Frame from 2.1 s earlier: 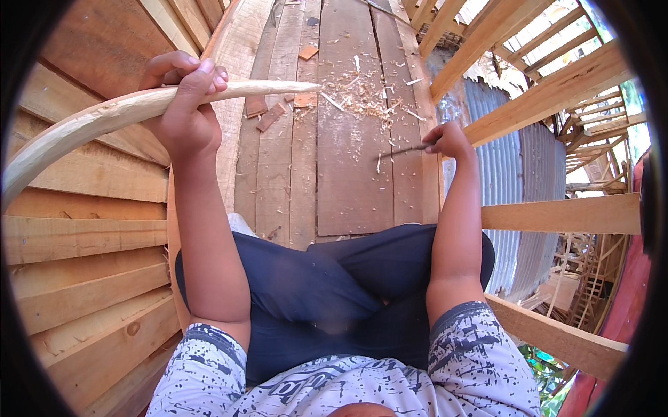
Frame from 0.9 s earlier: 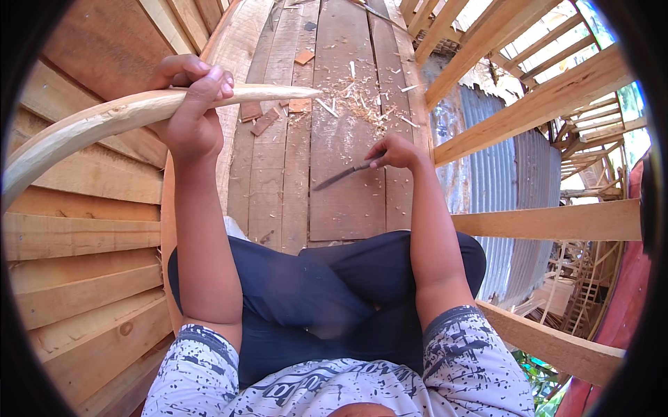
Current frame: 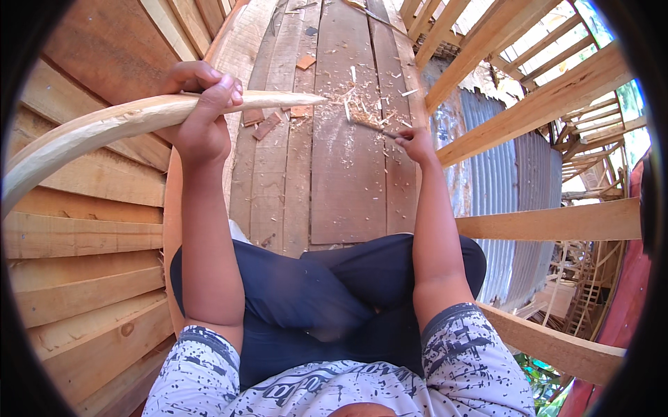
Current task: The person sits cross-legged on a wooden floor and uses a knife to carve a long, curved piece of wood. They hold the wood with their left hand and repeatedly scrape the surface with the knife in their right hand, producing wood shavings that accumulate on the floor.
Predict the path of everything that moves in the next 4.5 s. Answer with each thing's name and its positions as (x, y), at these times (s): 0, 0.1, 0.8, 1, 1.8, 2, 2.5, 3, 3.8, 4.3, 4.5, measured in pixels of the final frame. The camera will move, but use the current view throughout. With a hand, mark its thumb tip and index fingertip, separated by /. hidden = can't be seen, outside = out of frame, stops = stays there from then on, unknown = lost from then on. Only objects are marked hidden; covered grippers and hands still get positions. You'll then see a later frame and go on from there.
long pale wooden stick: (151, 113) (147, 116) (152, 114) (153, 114) (183, 108) (183, 110) (183, 109) (175, 110) (157, 91) (138, 86) (136, 91)
carving knife: (380, 130) (377, 126) (354, 182) (356, 175) (365, 179) (365, 179) (365, 179) (365, 179) (350, 182) (362, 174) (380, 149)
left hand: (220, 81)/(213, 76) (216, 85)/(209, 80) (226, 85)/(215, 81) (220, 85)/(213, 80) (222, 88)/(214, 84) (217, 89)/(213, 82) (219, 89)/(217, 81) (227, 85)/(215, 79) (246, 93)/(236, 85) (243, 99)/(233, 92) (246, 98)/(236, 92)
right hand: (396, 142)/(398, 134) (394, 144)/(395, 136) (374, 173)/(376, 167) (369, 123)/(381, 143) (509, 343)/(472, 317) (497, 338)/(468, 314) (339, 323)/(362, 310) (441, 125)/(452, 129) (370, 171)/(360, 167) (373, 174)/(374, 170) (384, 156)/(387, 151)

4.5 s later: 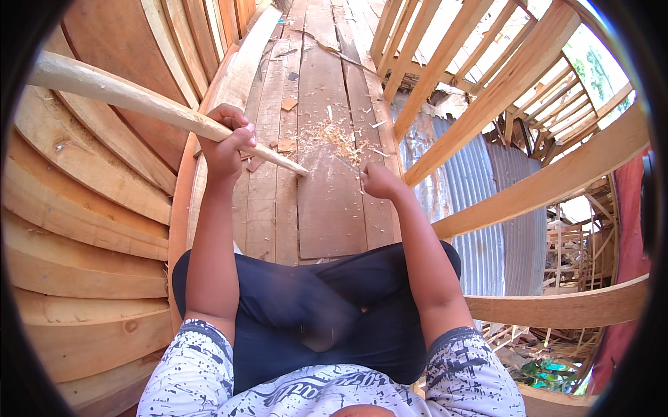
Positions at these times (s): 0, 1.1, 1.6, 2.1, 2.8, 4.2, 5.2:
long pale wooden stick: (169, 113) (194, 128) (193, 127) (198, 131) (202, 129) stops
carving knife: (358, 172) (289, 168) (294, 169) (289, 169) (296, 166) (295, 167) (307, 169)
right hand: (363, 178)/(366, 174) (296, 170)/(300, 186) (300, 170)/(303, 185) (295, 168)/(300, 185) (305, 170)/(308, 185) (304, 171)/(308, 186) (311, 172)/(314, 186)

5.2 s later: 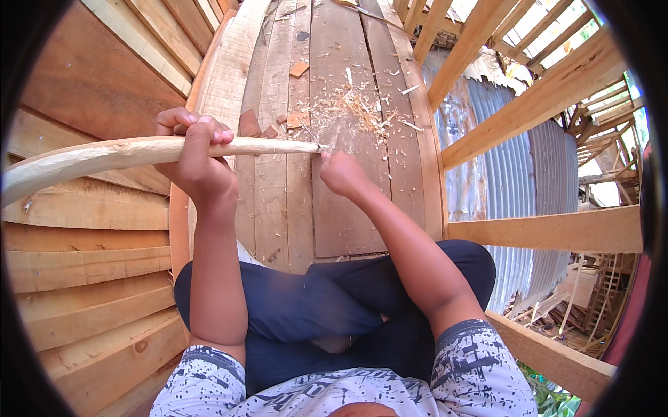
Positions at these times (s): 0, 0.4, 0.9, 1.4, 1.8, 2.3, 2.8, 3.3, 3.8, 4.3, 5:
carving knife: (320, 149) (322, 148) (320, 147) (321, 150) (325, 151) (334, 152) (331, 152) (331, 152) (327, 151) (323, 149) (320, 149)
right hand: (325, 154)/(330, 170) (326, 154)/(332, 170) (327, 155)/(333, 169) (326, 156)/(334, 170) (329, 157)/(337, 169) (338, 156)/(345, 168) (335, 153)/(332, 169) (335, 153)/(334, 174) (331, 151)/(332, 174) stops

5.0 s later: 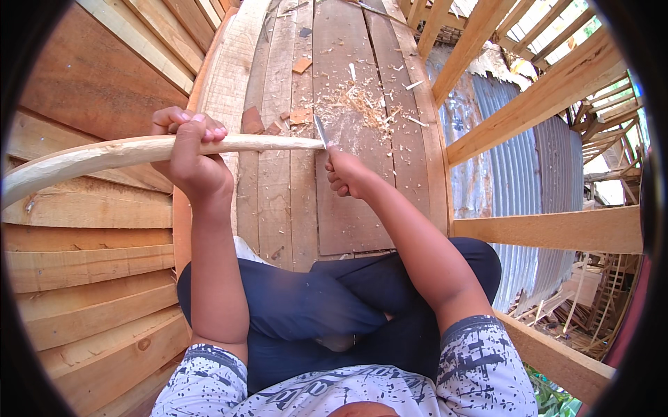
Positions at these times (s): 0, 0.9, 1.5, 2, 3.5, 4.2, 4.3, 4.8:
long pale wooden stick: (155, 148) (155, 149) (157, 150) (157, 152) (158, 136) stops
carving knife: (326, 145) (325, 143) (329, 147) (310, 140) (315, 135) (311, 135) (306, 131) (325, 139)
left hand: (198, 117)/(187, 119) (199, 117)/(187, 120) (204, 127)/(191, 120) (205, 127)/(191, 121) (199, 93)/(183, 114) (203, 90)/(182, 110) (203, 91)/(183, 110) (212, 98)/(189, 109)
right hand: (331, 145)/(333, 169) (332, 145)/(336, 167) (332, 148)/(338, 171) (316, 142)/(324, 169) (318, 139)/(321, 166) (316, 139)/(322, 165) (315, 137)/(323, 165) (326, 142)/(336, 166)

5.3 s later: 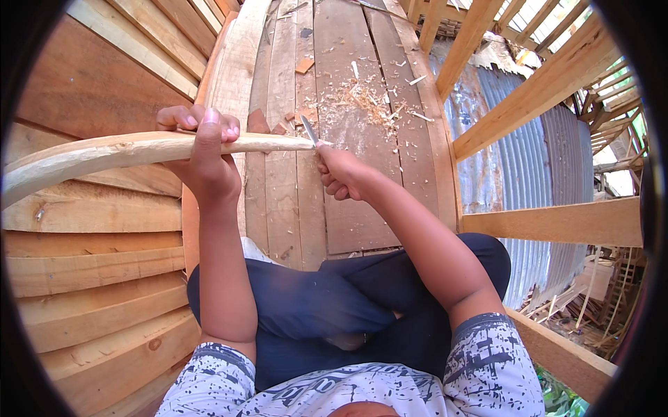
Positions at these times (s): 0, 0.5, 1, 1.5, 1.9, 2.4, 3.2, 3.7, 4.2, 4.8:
long pale wooden stick: (161, 147) (163, 140) (162, 146) (164, 141) (164, 143) (164, 148) (165, 159) (166, 151) (155, 152) (144, 152)
carving knife: (314, 140) (332, 146) (313, 142) (331, 147) (327, 147) (303, 137) (308, 141) (325, 145) (297, 144) (319, 149)
left hand: (213, 113)/(190, 121) (217, 107)/(195, 118) (214, 114)/(191, 126) (216, 109)/(195, 120) (218, 113)/(193, 121) (217, 117)/(191, 125) (208, 142)/(188, 144) (211, 126)/(191, 133) (194, 124)/(177, 135) (217, 118)/(198, 132)
right hand: (322, 144)/(329, 168) (333, 146)/(339, 168) (319, 145)/(325, 169) (331, 146)/(334, 168) (328, 147)/(331, 169) (310, 141)/(317, 169) (315, 144)/(326, 171) (326, 148)/(332, 170) (307, 164)/(315, 161) (321, 165)/(328, 160)

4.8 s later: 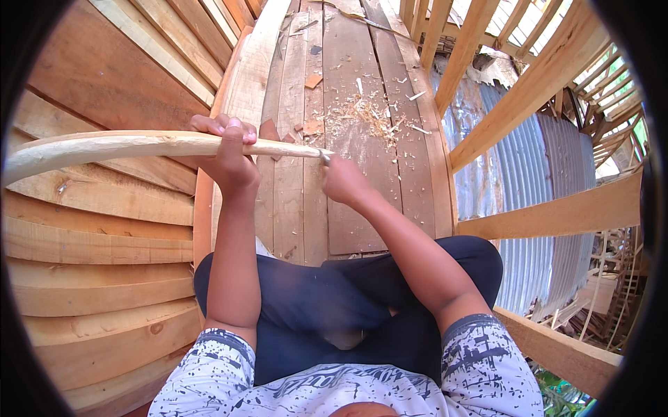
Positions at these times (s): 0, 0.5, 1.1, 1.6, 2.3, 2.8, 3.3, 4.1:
carving knife: (324, 156) (316, 156) (329, 152) (330, 154) (324, 155) (331, 155) (324, 155) (340, 161)
left hand: (237, 120)/(220, 130) (228, 123)/(211, 132) (231, 114)/(212, 125) (234, 115)/(216, 127) (226, 116)/(212, 132) (223, 114)/(213, 131) (222, 112)/(217, 131) (215, 108)/(212, 123)
right hand: (325, 171)/(331, 167) (317, 170)/(325, 167) (335, 170)/(336, 164) (332, 171)/(337, 168) (334, 168)/(334, 163) (338, 173)/(340, 168) (337, 172)/(339, 167) (343, 172)/(345, 168)

